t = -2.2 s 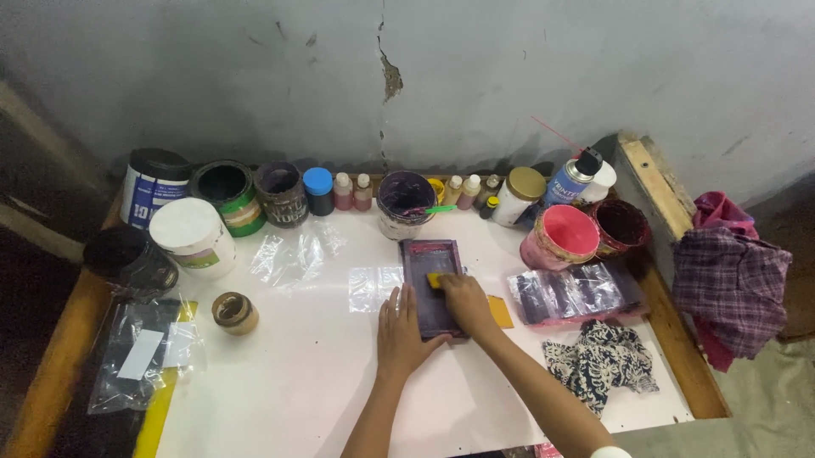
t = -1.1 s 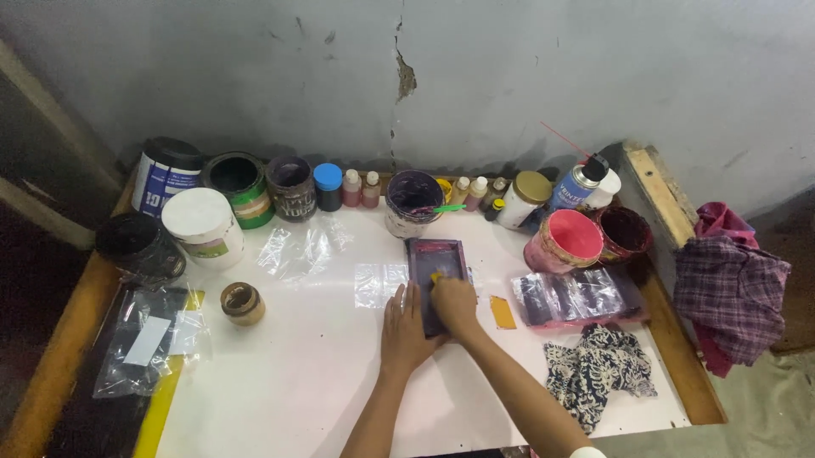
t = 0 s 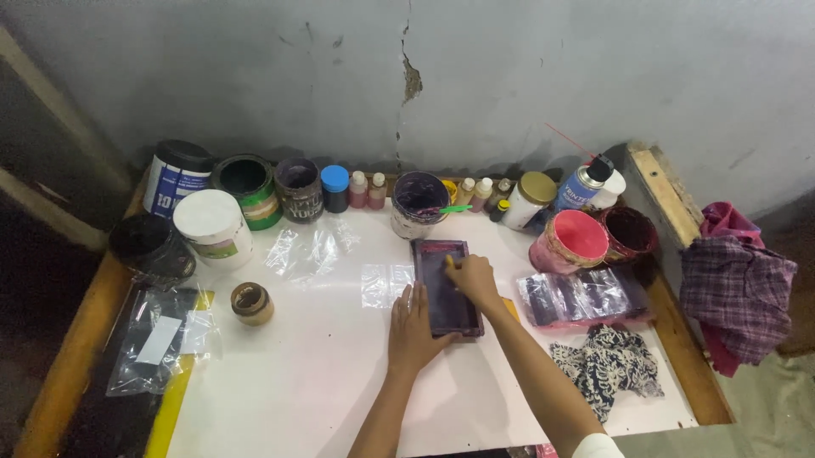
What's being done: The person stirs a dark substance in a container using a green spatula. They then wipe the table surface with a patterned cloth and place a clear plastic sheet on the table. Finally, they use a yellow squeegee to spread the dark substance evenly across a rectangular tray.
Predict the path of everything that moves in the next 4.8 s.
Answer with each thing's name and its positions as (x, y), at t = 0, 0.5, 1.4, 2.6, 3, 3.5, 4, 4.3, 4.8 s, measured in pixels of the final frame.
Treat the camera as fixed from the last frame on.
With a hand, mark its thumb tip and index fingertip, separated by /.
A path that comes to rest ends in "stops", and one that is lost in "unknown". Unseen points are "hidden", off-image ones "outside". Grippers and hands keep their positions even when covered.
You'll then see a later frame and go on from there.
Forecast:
yellow squeegee: (451, 262) (446, 264) (441, 278) (445, 311) (444, 311) (447, 267) (443, 281) (446, 307) (447, 267)
left hand: (461, 336)/(424, 287) (462, 338)/(423, 288) (460, 335)/(423, 284) (445, 338)/(424, 264) (421, 323)/(423, 262) (420, 312)/(427, 263) (416, 310)/(423, 262) (419, 317)/(422, 263) (427, 301)/(426, 262)
right hand: (446, 264)/(454, 276) (446, 271)/(453, 275) (447, 288)/(440, 279) (453, 318)/(445, 313) (456, 315)/(448, 315) (451, 271)/(444, 269) (451, 281)/(443, 281) (457, 312)/(447, 309) (449, 270)/(442, 269)

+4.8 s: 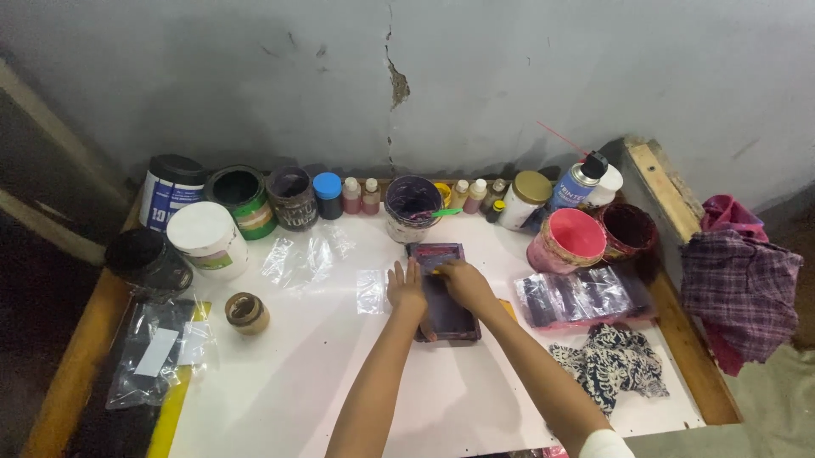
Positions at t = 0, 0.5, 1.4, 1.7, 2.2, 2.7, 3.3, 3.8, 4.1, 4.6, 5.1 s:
yellow squeegee: (441, 270) (436, 299) (438, 279) (442, 311) (438, 269) (431, 286) (441, 281) (438, 278) (443, 311) (444, 267) (433, 283)
left hand: (419, 305)/(418, 266) (414, 320)/(417, 266) (412, 319)/(414, 266) (412, 319)/(414, 265) (412, 311)/(415, 264) (416, 299)/(417, 264) (415, 315)/(414, 265) (414, 314)/(413, 265) (412, 324)/(414, 266) (412, 312)/(415, 264) (414, 306)/(416, 264)
right hand: (443, 272)/(436, 272) (447, 303)/(436, 299) (451, 284)/(439, 278) (455, 319)/(443, 312) (445, 276)/(434, 276) (442, 288)/(429, 282) (452, 285)/(443, 285) (451, 283)/(439, 278) (456, 319)/(445, 312) (438, 273)/(443, 271) (443, 288)/(433, 284)

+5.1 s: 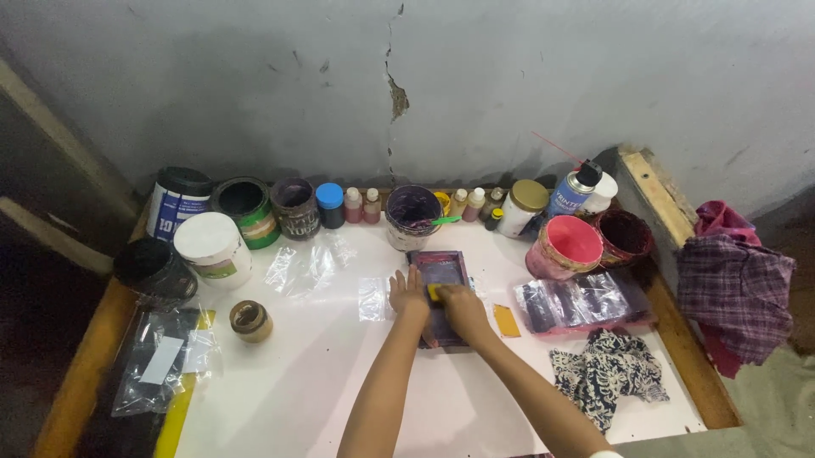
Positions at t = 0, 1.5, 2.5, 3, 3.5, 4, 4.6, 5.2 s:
yellow squeegee: (436, 291) (438, 299) (438, 276) (443, 321) (440, 275) (435, 297) (439, 289) (434, 295)
right hand: (446, 297)/(436, 292) (450, 300)/(440, 300) (446, 279)/(437, 277) (454, 329)/(444, 323) (444, 279)/(436, 280) (444, 300)/(434, 298) (449, 294)/(443, 293) (446, 295)/(435, 294)

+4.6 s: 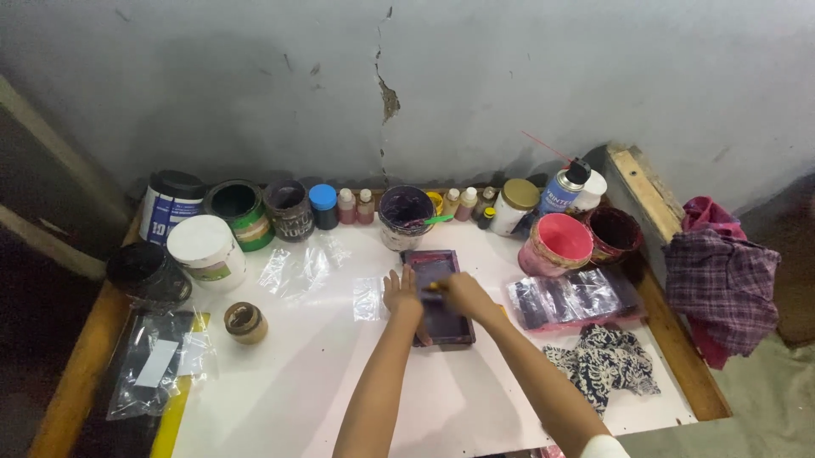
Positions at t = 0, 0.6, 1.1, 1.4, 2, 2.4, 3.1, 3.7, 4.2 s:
yellow squeegee: (434, 288) (429, 293) (434, 318) (433, 318) (433, 274) (433, 291) (442, 286) (441, 295) (448, 323)
left hand: (411, 318)/(413, 272) (410, 314)/(413, 272) (426, 345)/(414, 276) (450, 350)/(418, 296) (456, 341)/(418, 295) stops
right hand: (444, 292)/(438, 291) (441, 294)/(430, 292) (444, 324)/(432, 318) (444, 346)/(436, 319) (438, 278)/(426, 271) (443, 297)/(431, 285) (450, 292)/(439, 287) (451, 303)/(439, 291) (454, 329)/(455, 332)

